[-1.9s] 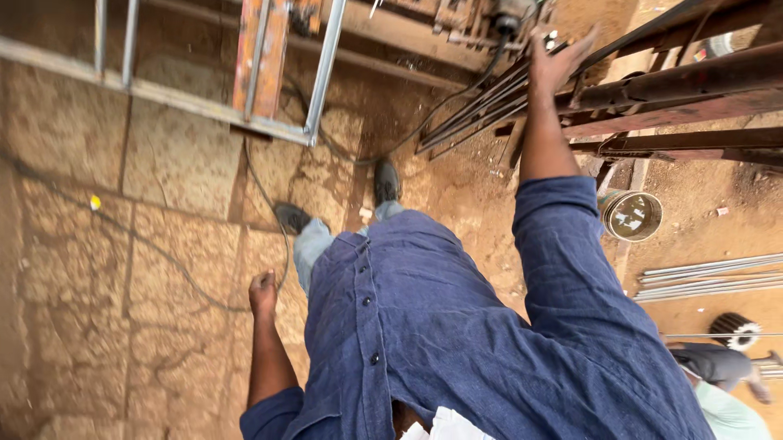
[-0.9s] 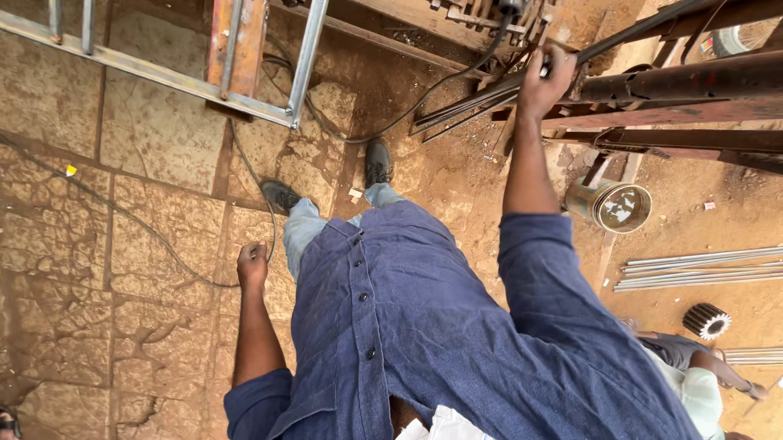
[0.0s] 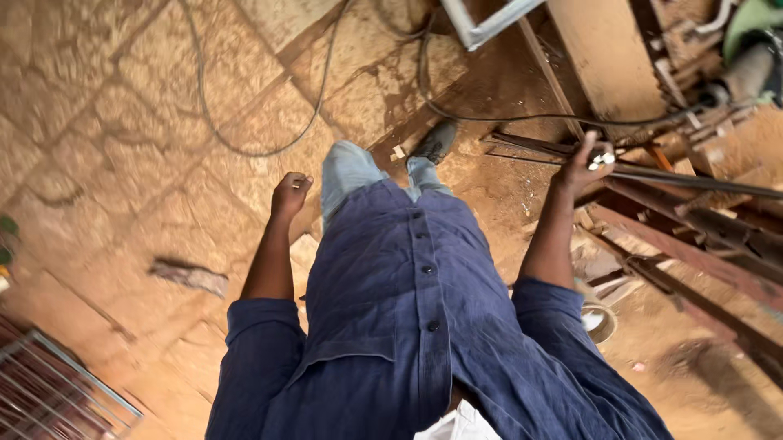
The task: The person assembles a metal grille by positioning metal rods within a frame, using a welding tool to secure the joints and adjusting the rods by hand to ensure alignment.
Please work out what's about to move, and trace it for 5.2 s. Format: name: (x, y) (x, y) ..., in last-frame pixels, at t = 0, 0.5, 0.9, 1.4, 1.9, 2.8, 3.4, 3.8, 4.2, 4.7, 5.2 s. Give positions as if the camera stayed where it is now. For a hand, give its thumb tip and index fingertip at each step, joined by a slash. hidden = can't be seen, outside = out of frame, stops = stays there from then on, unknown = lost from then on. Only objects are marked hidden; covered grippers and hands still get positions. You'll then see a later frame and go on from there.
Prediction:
bundle of metal rods: (575, 155) (518, 98) (410, 69) (347, 3) outside (350, 4) (318, 107) (263, 244) (273, 222) (379, 141) (389, 100)
left hand: (313, 172)/(305, 172) (300, 203)/(296, 205) (309, 239)/(308, 241) (332, 217)/(341, 222) (340, 213)/(345, 219) (347, 204)/(352, 209) (372, 148)/(319, 151) (309, 151)/(305, 162) (253, 215)/(269, 209) (307, 163)/(316, 173) (320, 85)/(331, 94)
right hand: (593, 128)/(588, 146) (504, 73)/(522, 99) (386, 73)/(397, 77) (313, 12)/(315, 5) (296, 4)/outside (310, 7)/(314, 11) (301, 143)/(311, 110) (239, 309)/(195, 283) (361, 154)/(366, 150) (388, 144)/(375, 133) (318, 136)/(330, 131)

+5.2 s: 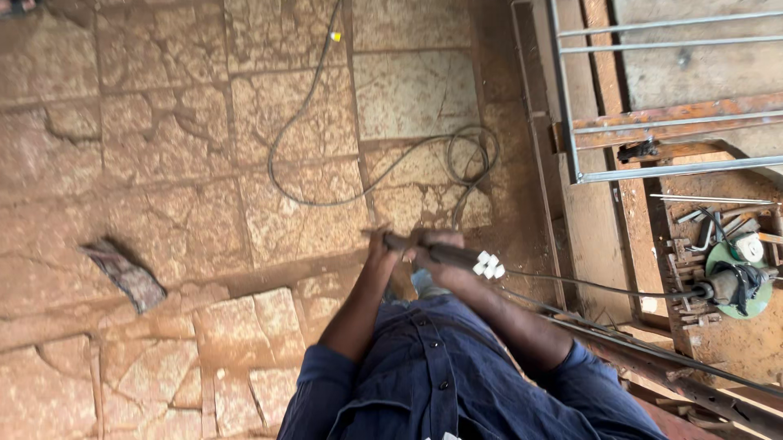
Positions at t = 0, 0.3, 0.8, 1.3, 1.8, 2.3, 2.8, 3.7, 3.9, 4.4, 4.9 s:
bundle of metal rods: (434, 253) (436, 211) (386, 187) (399, 195) (416, 127) (411, 127) (471, 154) (651, 89) (684, 81) (705, 75) (683, 105)
left hand: (381, 218)/(386, 228) (368, 214)/(385, 227) (277, 302)/(288, 299) (355, 287)/(338, 283) (360, 246)/(337, 226) (359, 211)/(347, 210) (343, 232)/(331, 219) (535, 122)/(510, 105) (563, 109)/(536, 106) (572, 97)/(573, 89) (569, 52)/(568, 52)
right hand: (410, 253)/(418, 254) (406, 215)/(411, 210) (376, 172)/(381, 173) (378, 191)/(383, 182) (454, 28)/(468, 62) (408, 120)/(405, 127) (453, 151)/(443, 172) (664, 108)/(649, 112) (676, 118)/(673, 124) (613, 96)/(639, 101) (586, 126)/(609, 118)

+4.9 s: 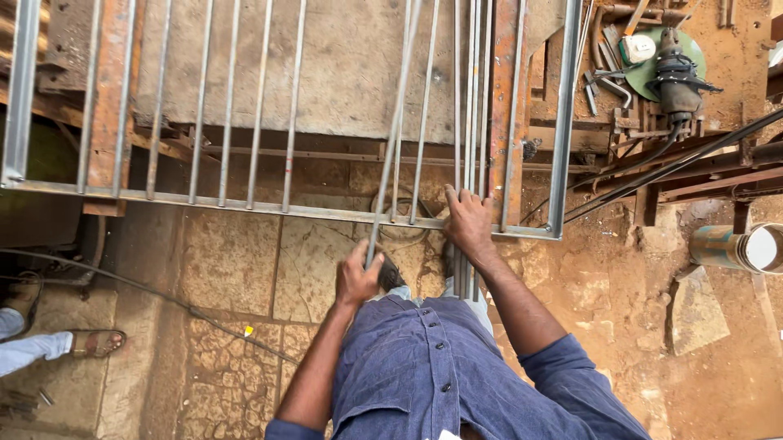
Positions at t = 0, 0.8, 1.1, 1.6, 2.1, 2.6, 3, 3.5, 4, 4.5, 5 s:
bundle of metal rods: (471, 134) (465, 100) stops
thin steel rod: (395, 128) (328, 75) (327, 79) (333, 71) (322, 83) stops
thin steel rod: hidden (446, 86) (398, 91) (377, 84) (366, 118) (353, 101) stops
thin steel rod: hidden hidden hidden hidden hidden hidden (475, 203) (445, 165) (488, 132) (507, 117) (513, 124)
left hand: (378, 254)/(374, 246) (328, 161)/(319, 150) (327, 156)/(316, 143) (337, 168)/(325, 152) (326, 158)/(317, 153) (343, 155)/(334, 159) (319, 155)/(301, 146) (310, 153)/(290, 140) (308, 151)/(287, 138) (308, 156)/(290, 145) (305, 155)/(286, 147)
right hand: (453, 215)/(449, 186) (437, 190)/(430, 185) (393, 135)/(385, 134) (373, 127)/(370, 129) (355, 115)/(363, 111) (454, 128)/(454, 126) (476, 244)/(477, 245) (435, 238)/(434, 240) (469, 221)/(465, 227) (495, 167)/(493, 174) (500, 176)/(502, 186)

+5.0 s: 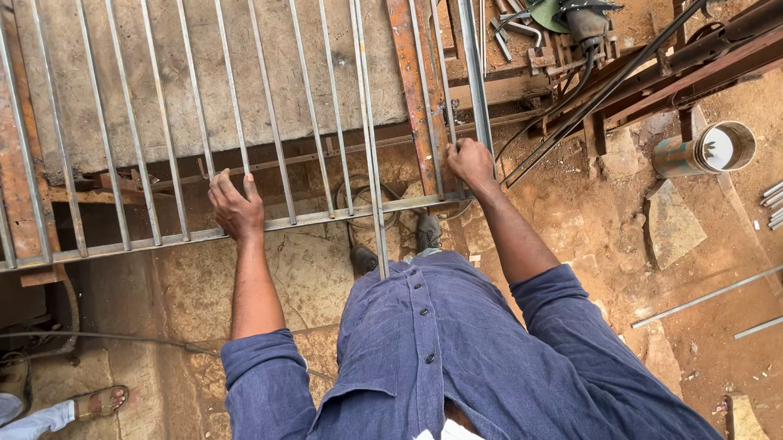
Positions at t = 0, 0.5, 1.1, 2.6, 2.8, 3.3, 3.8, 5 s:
thin steel rod: (445, 88) (451, 107) (464, 142) (438, 98) stops
thin steel rod: (426, 98) (426, 98) (426, 98) (407, 97) (406, 94) (410, 102) (399, 92) (399, 92)
left hand: (247, 175)/(225, 172) (248, 174)/(225, 171) (251, 175)/(231, 173) (245, 169)/(225, 165) (247, 169)/(225, 165) (244, 167)/(224, 164) (250, 165)/(230, 161) (252, 162)/(231, 157)
right hand: (451, 144)/(457, 153) (446, 150)/(460, 150) (463, 149)/(467, 149) (417, 172)/(425, 153) (424, 172)/(426, 155) (430, 162)/(432, 147) (394, 166)/(404, 141) (370, 83)/(368, 81)

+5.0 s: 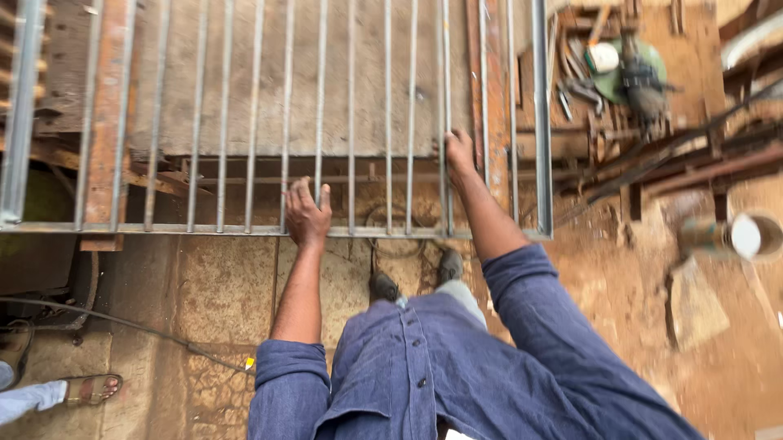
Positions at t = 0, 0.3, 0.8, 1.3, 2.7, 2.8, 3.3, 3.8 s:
thin steel rod: (448, 110) (456, 133) (469, 162) (476, 164) (438, 129) stops
thin steel rod: (440, 110) (440, 110) (440, 110) (458, 159) (273, 206) (244, 221) (115, 174) (58, 129)
left hand: (323, 186)/(304, 178) (322, 188)/(304, 181) (439, 211)/(432, 196) (447, 210)/(442, 195) (306, 293)/(302, 284) (287, 297)/(285, 290) (178, 219)/(172, 213) (102, 177)/(88, 180)
right hand: (446, 127)/(443, 124) (452, 181)/(464, 157) (454, 225)/(460, 197) (462, 223)/(470, 196) (453, 223)/(470, 197) (447, 231)/(460, 204) (444, 254)/(451, 225) (445, 239)/(454, 202)

